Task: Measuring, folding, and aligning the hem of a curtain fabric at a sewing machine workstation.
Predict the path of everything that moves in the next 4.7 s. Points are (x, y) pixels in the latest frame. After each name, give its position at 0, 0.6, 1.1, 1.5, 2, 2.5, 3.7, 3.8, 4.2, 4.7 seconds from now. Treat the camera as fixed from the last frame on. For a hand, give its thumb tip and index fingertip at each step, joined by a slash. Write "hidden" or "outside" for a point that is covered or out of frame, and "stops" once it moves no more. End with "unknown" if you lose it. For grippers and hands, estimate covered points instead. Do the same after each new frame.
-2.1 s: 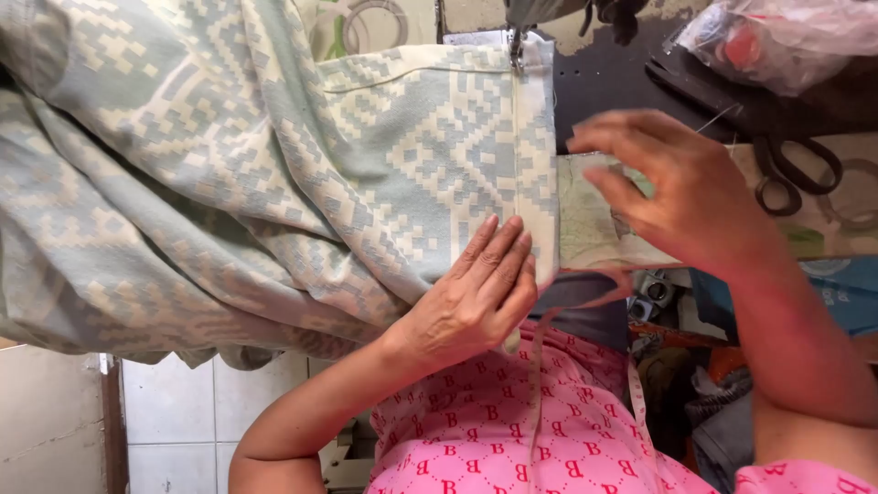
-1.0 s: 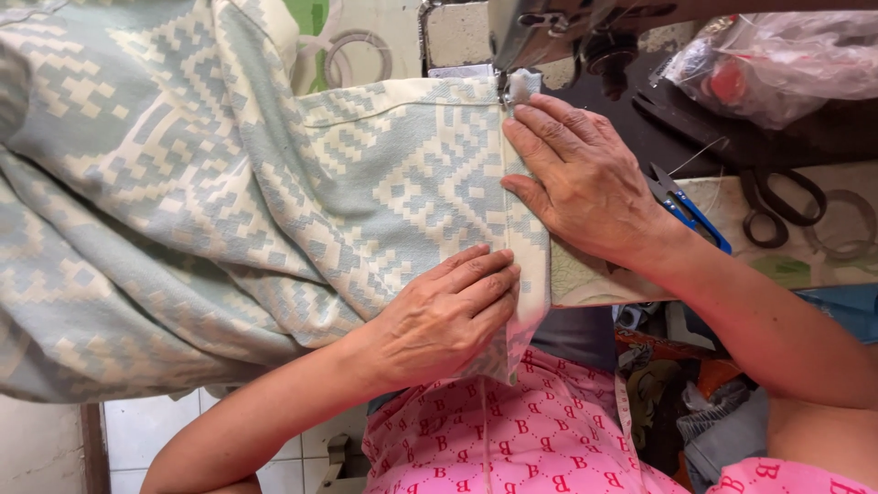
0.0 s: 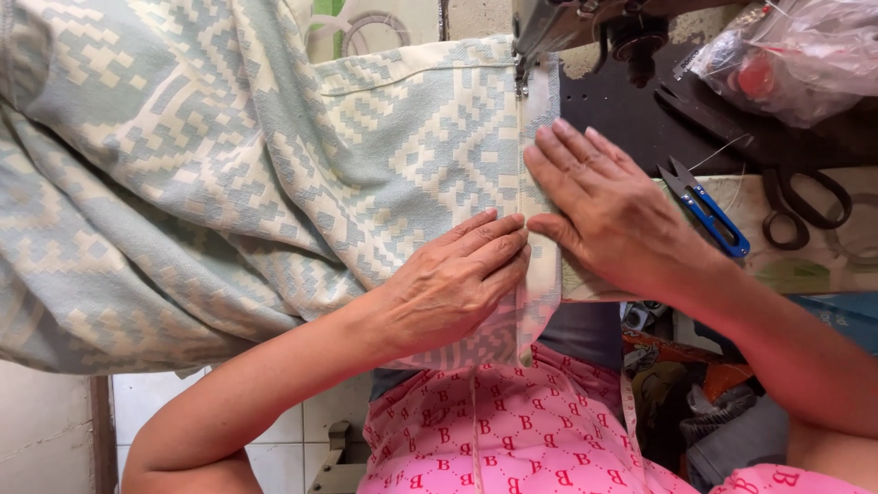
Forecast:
pale green patterned curtain fabric: (281, 185) (283, 184) (281, 176) (283, 167) (280, 160) (264, 184) (288, 248) (288, 249) (297, 257) (305, 272)
left hand: (510, 268)/(530, 253) (506, 252)/(528, 240) (513, 224)/(529, 206) (510, 198)/(527, 179) (511, 167)/(528, 145) (490, 207)/(515, 156) (575, 409)/(541, 340) (543, 381)/(543, 331) (539, 383)/(540, 341) (542, 378)/(533, 365)
right hand: (530, 224)/(530, 149) (530, 216)/(526, 168) (535, 178)/(528, 138) (536, 148)/(527, 106) (540, 114)/(537, 80) (597, 280)/(589, 249) (520, 451)/(516, 429) (533, 464)/(542, 445) (547, 205)/(516, 156) (536, 349)/(540, 286)

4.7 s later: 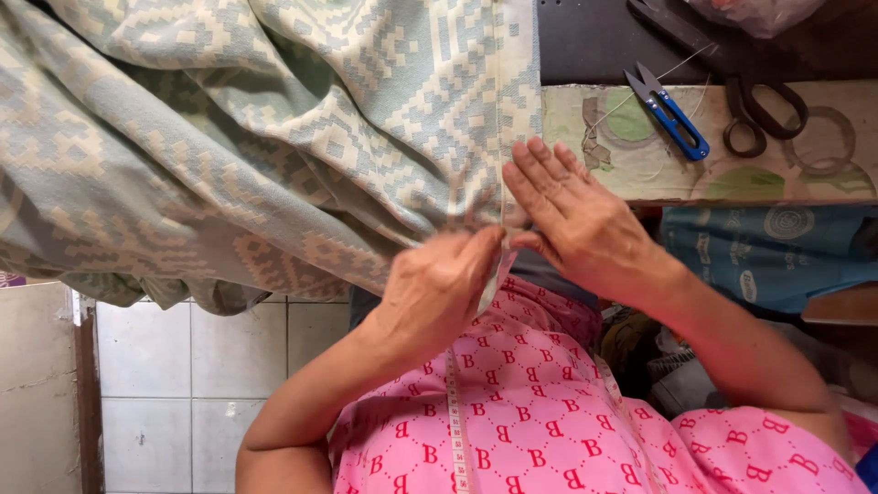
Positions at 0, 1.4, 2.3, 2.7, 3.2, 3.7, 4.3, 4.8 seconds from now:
pale green patterned curtain fabric: (281, 137) (199, 123) (211, 142) (240, 139) (262, 117) (272, 117) (282, 115) (252, 125)
pink measuring tape: (454, 423) (619, 390) (710, 200) (517, 234) (620, 264) (628, 199) (627, 208) (444, 366)
left hand: (507, 253)/(499, 242) (538, 220)/(516, 205) (506, 183)/(483, 206) (489, 207)/(490, 220) (511, 204)/(511, 199) (502, 197)/(504, 171) (495, 191)/(505, 165) (497, 200)/(507, 179)
right hand: (505, 242)/(509, 168) (580, 374)/(561, 328) (731, 193)/(704, 172) (569, 243)/(586, 186) (595, 238)/(554, 191) (598, 104)/(583, 102) (592, 143)/(588, 143) (446, 419)/(418, 392)

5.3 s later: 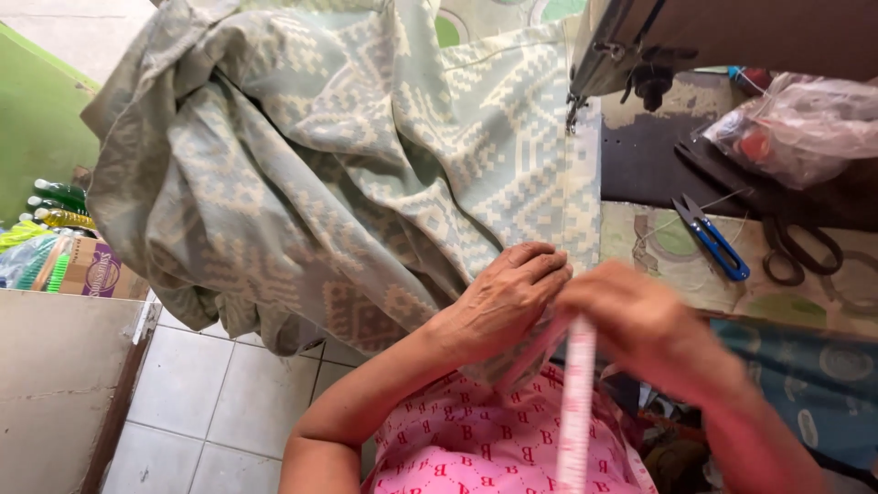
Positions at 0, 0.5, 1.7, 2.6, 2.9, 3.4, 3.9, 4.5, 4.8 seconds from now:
pale green patterned curtain fabric: (350, 185) (349, 180) (343, 186) (347, 188) (346, 181) (379, 184) (397, 193) (406, 195) (415, 190)
pink measuring tape: (579, 350) (599, 339) (603, 395) (567, 360) (632, 343) (636, 300) (618, 287) (618, 281) (626, 278)
left hand: (559, 292)/(571, 271) (594, 297)/(574, 261) (561, 277)/(563, 284) (603, 309)/(563, 291) (548, 283)/(569, 269) (561, 290)/(571, 274) (556, 285)/(572, 271) (559, 280)/(572, 269) (559, 279)/(574, 269)
right hand: (569, 321)/(562, 307) (596, 270)/(579, 271) (590, 290)/(585, 265) (596, 290)/(587, 276) (666, 245)/(649, 242) (615, 241)/(613, 230) (611, 241)/(607, 236) (620, 242)/(606, 243) (622, 247)/(625, 245)

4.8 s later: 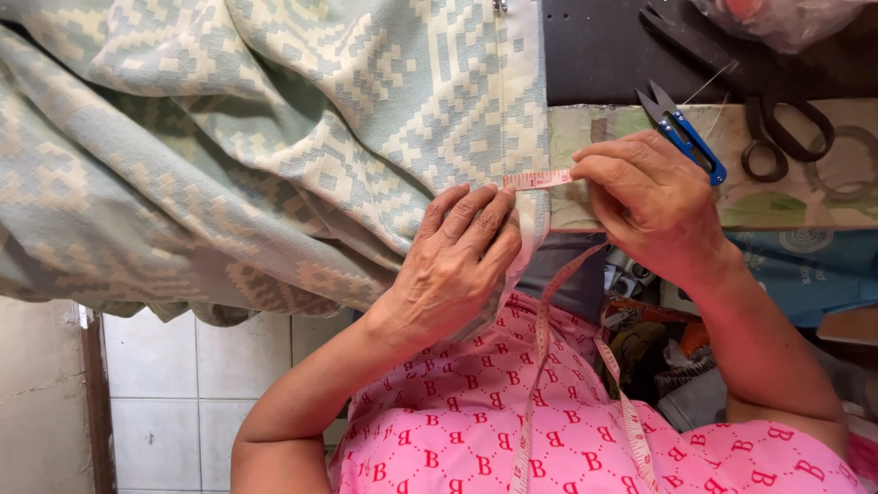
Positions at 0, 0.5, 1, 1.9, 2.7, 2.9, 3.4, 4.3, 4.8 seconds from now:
pale green patterned curtain fabric: (281, 144) (268, 121) (237, 96) (251, 95) (246, 95) (249, 94) (246, 82) (226, 114) (193, 106)
pink measuring tape: (569, 270) (582, 262) (473, 441) stops
left hand: (497, 231)/(516, 215) (500, 223)/(514, 210) (500, 224)/(514, 211) (491, 186)/(502, 178) (488, 147)/(493, 138) (491, 129)/(491, 125) (491, 105)/(500, 86) (462, 138)/(474, 94) (430, 160)/(429, 126)
right hand: (574, 173)/(576, 171) (613, 174)/(600, 171) (510, 144)/(507, 69) (508, 117)/(500, 60) (511, 77)/(505, 15) (509, 99)/(510, 44) (516, 71)/(511, 16) (547, 263)/(536, 234) (394, 298)/(393, 265)

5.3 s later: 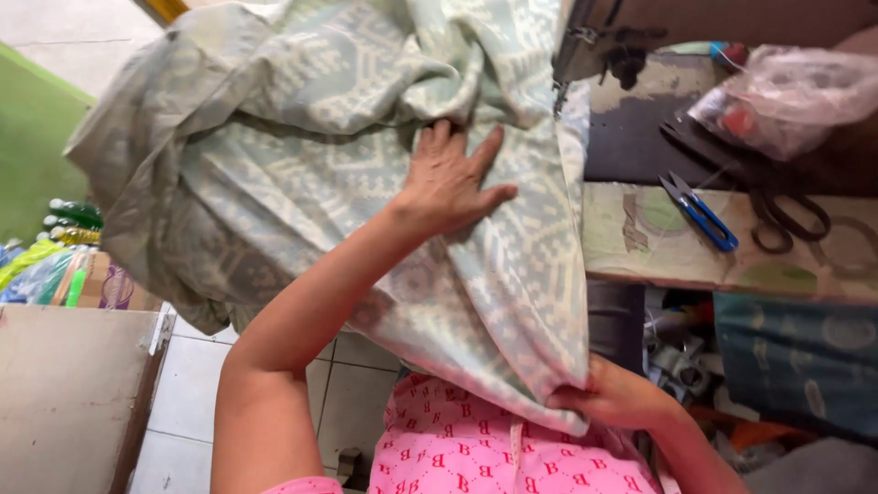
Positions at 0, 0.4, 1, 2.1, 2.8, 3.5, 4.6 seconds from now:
pale green patterned curtain fabric: (350, 185) (369, 193) (371, 191) (389, 185) (406, 175) (402, 166) (376, 185)
left hand: (517, 186)/(501, 126) (544, 252)/(534, 186) (545, 260)/(549, 248) (559, 256)/(562, 245) (564, 238)/(558, 250) (562, 239)/(557, 209) (559, 206)/(550, 180)
right hand: (549, 402)/(537, 368) (558, 431)/(583, 409) (518, 428)/(541, 407) (564, 223)/(565, 183) (566, 213)/(562, 171) (566, 213)/(561, 178) (563, 179)/(557, 148)

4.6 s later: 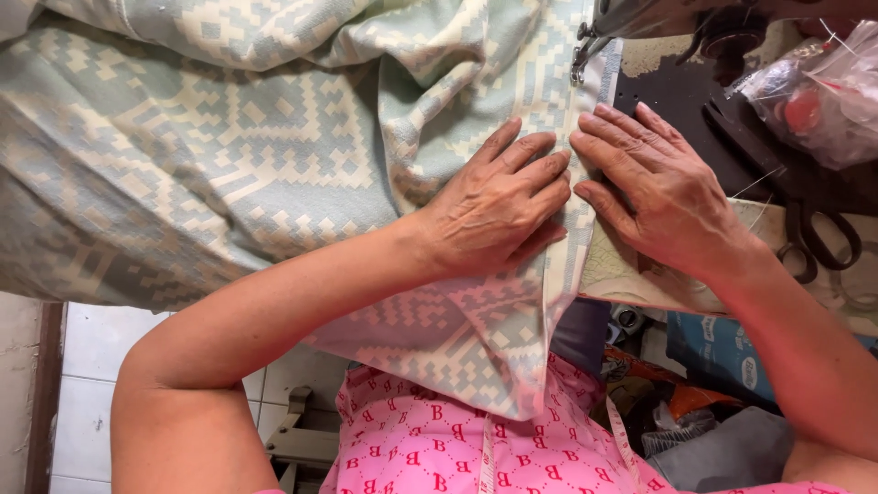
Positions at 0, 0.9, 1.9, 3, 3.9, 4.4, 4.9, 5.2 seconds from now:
pale green patterned curtain fabric: (309, 172) (284, 161) (289, 163) (283, 228) (273, 247) (285, 282) (299, 254) (294, 258)
left hand: (568, 223)/(561, 184) (580, 174)/(574, 134) (544, 271)/(556, 190) (550, 380)/(536, 318) (510, 378)/(490, 383) (506, 397)/(510, 384) (462, 336)/(474, 328) (469, 345)/(465, 337)
right hand: (577, 183)/(575, 137) (598, 129)/(587, 87) (465, 361)/(463, 314) outside/(533, 480) (563, 257)/(559, 171) (571, 378)/(546, 359) (550, 319)/(541, 293) (538, 323)/(536, 305)

